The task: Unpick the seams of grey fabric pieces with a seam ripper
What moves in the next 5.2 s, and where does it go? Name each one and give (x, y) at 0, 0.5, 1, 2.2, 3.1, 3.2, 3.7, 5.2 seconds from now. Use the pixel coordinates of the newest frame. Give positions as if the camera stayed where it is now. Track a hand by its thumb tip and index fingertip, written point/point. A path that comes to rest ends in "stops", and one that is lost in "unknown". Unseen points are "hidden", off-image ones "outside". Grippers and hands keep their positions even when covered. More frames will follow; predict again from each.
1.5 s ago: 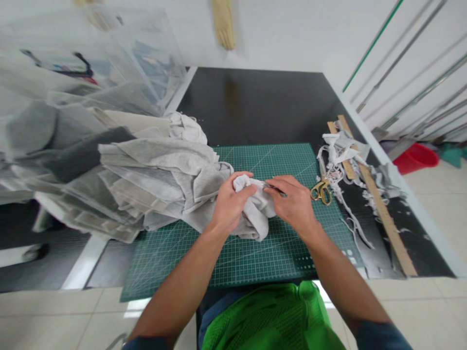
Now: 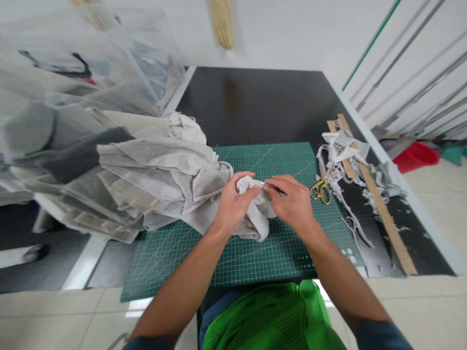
dark-handled seam ripper: (274, 188) (287, 180) (283, 178) (270, 187) stops
right hand: (269, 186)/(264, 185) (273, 181)/(277, 166) (273, 184)/(277, 168) (266, 188)/(262, 181) stops

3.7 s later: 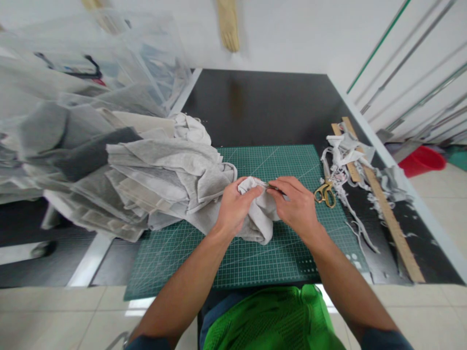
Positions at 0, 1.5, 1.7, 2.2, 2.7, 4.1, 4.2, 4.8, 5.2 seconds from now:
left hand: (265, 188)/(261, 185) (262, 187)/(262, 186) (265, 189)/(266, 185) (261, 184)/(260, 189) (263, 185)/(260, 190) (257, 188)/(253, 193) (257, 187)/(254, 193) (260, 190)/(261, 195) (268, 199)/(262, 188)

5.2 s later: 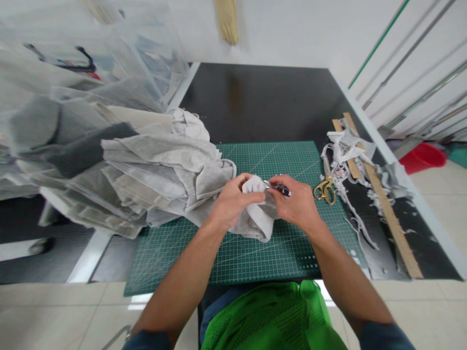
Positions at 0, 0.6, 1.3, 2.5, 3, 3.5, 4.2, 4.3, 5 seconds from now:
dark-handled seam ripper: (280, 189) (286, 184) (296, 181) (276, 188) stops
left hand: (266, 196)/(261, 185) (256, 180)/(250, 176) (259, 181)/(255, 178) (256, 180)/(249, 176) (257, 181)/(250, 177) (258, 182)/(253, 177) (260, 183)/(260, 181) (260, 181)/(260, 181) (257, 178)/(256, 183)
right hand: (271, 190)/(268, 185) (273, 188)/(276, 173) (284, 177)/(283, 181) (271, 189)/(266, 181) stops

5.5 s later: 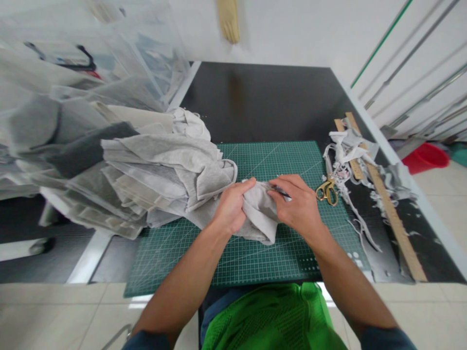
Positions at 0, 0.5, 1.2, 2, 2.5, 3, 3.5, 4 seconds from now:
dark-handled seam ripper: (280, 192) (297, 181) (310, 180) (316, 178) (291, 189) (296, 181) (279, 188) (278, 187)
left hand: (259, 180)/(257, 186) (260, 180)/(258, 186) (264, 183)/(260, 190) (257, 179)/(255, 184) (268, 192)/(264, 190) (261, 186)/(246, 186) (260, 183)/(253, 178) (263, 187)/(258, 177)
right hand: (274, 190)/(268, 186) (283, 182)/(284, 171) (295, 172)/(292, 184) (303, 167)/(297, 175) (276, 185)/(274, 190) (282, 181)/(287, 171) (275, 188)/(268, 178) (276, 187)/(267, 179)

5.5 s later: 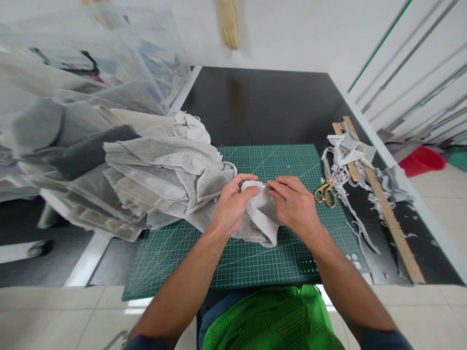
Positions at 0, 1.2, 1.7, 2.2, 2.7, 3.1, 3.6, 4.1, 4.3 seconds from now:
dark-handled seam ripper: (277, 192) (283, 189) (293, 188) (277, 188) (273, 190) stops
left hand: (262, 189)/(257, 180) (262, 188)/(258, 180) (263, 189)/(258, 189) (257, 184)/(246, 182) (262, 188)/(249, 180) (259, 187)/(251, 180) stops
right hand: (275, 191)/(265, 185) (282, 184)/(276, 177) (277, 188)/(275, 190) (274, 190)/(270, 180) (271, 192)/(265, 183) stops

